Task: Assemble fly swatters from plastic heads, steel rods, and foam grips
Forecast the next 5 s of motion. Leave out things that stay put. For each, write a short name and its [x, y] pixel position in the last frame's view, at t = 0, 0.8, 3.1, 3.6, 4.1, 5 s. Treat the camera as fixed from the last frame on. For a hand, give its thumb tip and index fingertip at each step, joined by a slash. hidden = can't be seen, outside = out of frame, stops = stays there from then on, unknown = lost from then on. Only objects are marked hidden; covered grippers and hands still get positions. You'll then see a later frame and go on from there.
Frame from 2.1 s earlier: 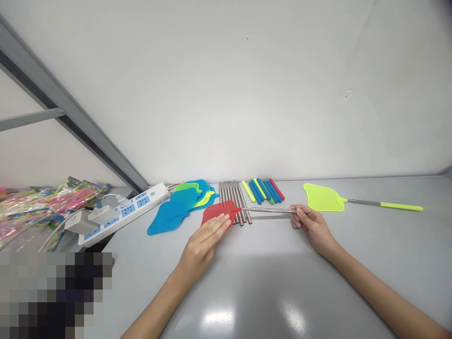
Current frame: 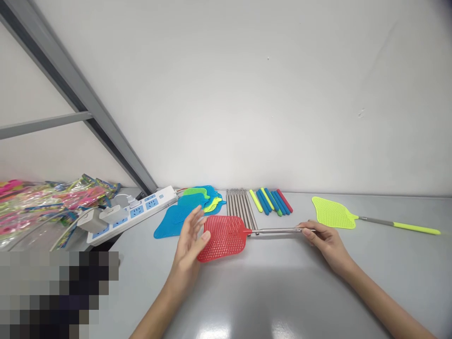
red plastic swatter head: [222, 237] [222, 249] [205, 235] stops
steel rod: [280, 231] [280, 248] [266, 218] [268, 219] [267, 214] [268, 215]
left hand: [207, 229]/[203, 210] [226, 244]/[233, 237] [209, 231]/[213, 221] stops
right hand: [304, 230]/[298, 229] [297, 250]/[302, 265] unknown

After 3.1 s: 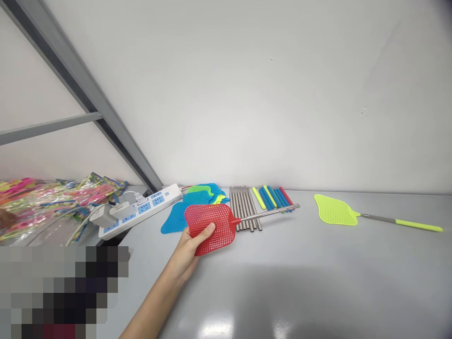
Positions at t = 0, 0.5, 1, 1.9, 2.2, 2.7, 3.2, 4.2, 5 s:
red plastic swatter head: [210, 229] [212, 228] [210, 228] [213, 229] [210, 227] [215, 229] [217, 230] [222, 232] [231, 243]
steel rod: [269, 213] [271, 214] [270, 209] [271, 211] [268, 207] [275, 215] [277, 220] [281, 224] [286, 243]
red foam grip: [286, 196] [286, 196] [286, 196] [291, 195] [302, 201] [313, 215] [320, 215] [314, 220] [316, 235]
left hand: [215, 225]/[218, 216] [215, 226]/[219, 217] [212, 224]/[217, 217] [215, 225]/[218, 216] [213, 223]/[216, 213] [217, 223]/[219, 214] [221, 224]/[222, 217] [228, 226]/[227, 219] [232, 238]/[239, 231]

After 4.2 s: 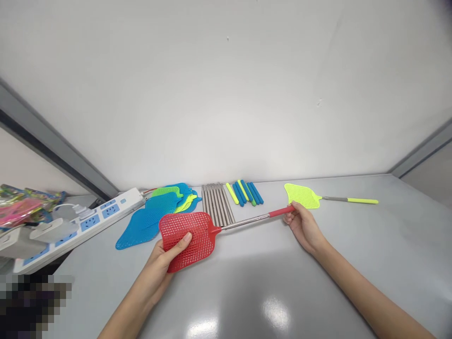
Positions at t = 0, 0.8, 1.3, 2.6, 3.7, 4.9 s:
red plastic swatter head: [188, 240] [200, 250] [204, 252] [200, 250] [211, 239] [215, 239]
steel rod: [252, 220] [257, 239] [259, 239] [255, 239] [263, 231] [263, 230]
red foam grip: [282, 211] [284, 225] [286, 235] [280, 233] [291, 229] [293, 226]
left hand: [194, 233]/[195, 224] [200, 244]/[209, 235] [210, 246]/[214, 235] [208, 245]/[208, 239] [215, 234]/[218, 229] [207, 231]/[205, 217]

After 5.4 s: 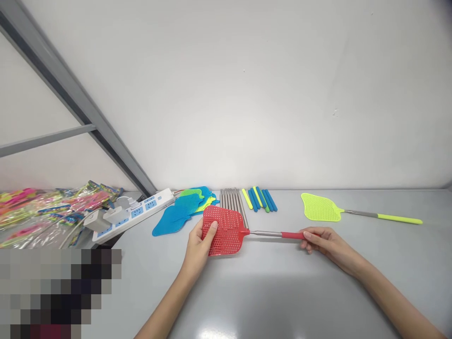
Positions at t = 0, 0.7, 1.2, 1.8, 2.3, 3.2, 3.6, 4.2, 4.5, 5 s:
red plastic swatter head: [224, 231] [243, 232] [235, 235] [248, 225] [246, 226] [247, 228] [246, 225] [246, 228] [246, 225] [246, 229]
steel rod: [270, 234] [289, 267] [278, 282] [282, 273] [280, 275] [282, 279] [281, 280] [285, 280] [282, 279] [286, 283]
red foam grip: [300, 235] [330, 300] [320, 330] [314, 322] [307, 321] [311, 329] [309, 324] [318, 330] [314, 328] [323, 337]
left hand: [219, 223]/[220, 214] [221, 228]/[237, 232] [254, 255]/[260, 248] [266, 239]/[282, 261] [263, 238]/[282, 255] [264, 239]/[286, 255] [262, 237]/[283, 252] [265, 239]/[285, 254] stops
right hand: [307, 235]/[301, 244] [278, 251]/[273, 267] [264, 258]/[257, 269] [272, 252]/[267, 260] [270, 255]/[268, 260] [272, 257]/[268, 262] [271, 257]/[263, 258] [271, 255]/[264, 263] [270, 255]/[260, 259] [271, 255]/[267, 264]

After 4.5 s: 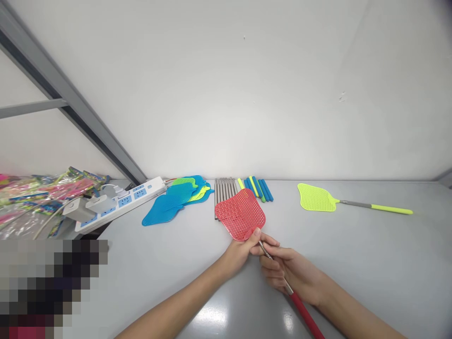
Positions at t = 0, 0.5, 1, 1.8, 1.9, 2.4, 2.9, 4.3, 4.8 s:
red plastic swatter head: [241, 215] [241, 219] [244, 216] [242, 207] [243, 207] [241, 205] [237, 202] stops
steel rod: [277, 268] [280, 272] [283, 274] [273, 268] [273, 269] [269, 268] [265, 269] [268, 263] [271, 266]
red foam grip: [307, 315] [316, 324] [318, 326] [302, 322] [301, 323] [294, 324] [290, 327] [300, 323] [303, 324]
left hand: [260, 229]/[278, 241] [262, 230]/[279, 241] [265, 234]/[271, 245] [258, 228]/[270, 243] [258, 227]/[269, 241] [253, 223]/[262, 241] [246, 220]/[254, 235] [244, 217]/[255, 226] [249, 222]/[263, 235]
right hand: [265, 245]/[255, 249] [266, 244]/[261, 253] [270, 240]/[260, 254] [266, 242]/[262, 251] [265, 240]/[260, 250] [264, 247]/[258, 248] [262, 247]/[254, 258] [266, 254]/[257, 262] [269, 251]/[261, 258]

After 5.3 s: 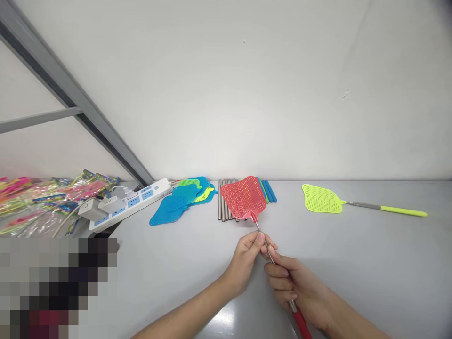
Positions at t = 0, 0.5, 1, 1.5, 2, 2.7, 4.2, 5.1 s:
red plastic swatter head: [244, 198] [244, 199] [241, 199] [240, 201] [235, 201] [231, 198] [228, 191] [244, 187]
steel rod: [275, 266] [275, 268] [266, 263] [265, 265] [267, 263] [264, 263] [261, 265] [265, 255]
red foam grip: [302, 325] [301, 328] [289, 326] [289, 328] [296, 322] [295, 324] [289, 327] [284, 321]
left hand: [263, 234]/[275, 248] [260, 231]/[269, 244] [252, 227]/[260, 236] [249, 224]/[257, 233] [247, 221]/[254, 230] [242, 216]/[250, 225] [240, 217]/[244, 220] [260, 230]/[268, 244]
right hand: [271, 249]/[267, 256] [272, 248]/[262, 254] [266, 254]/[266, 266] [265, 254]/[266, 270] [267, 253]/[261, 262] [265, 253]/[261, 262] [264, 262]/[264, 277] [266, 251]/[268, 263]

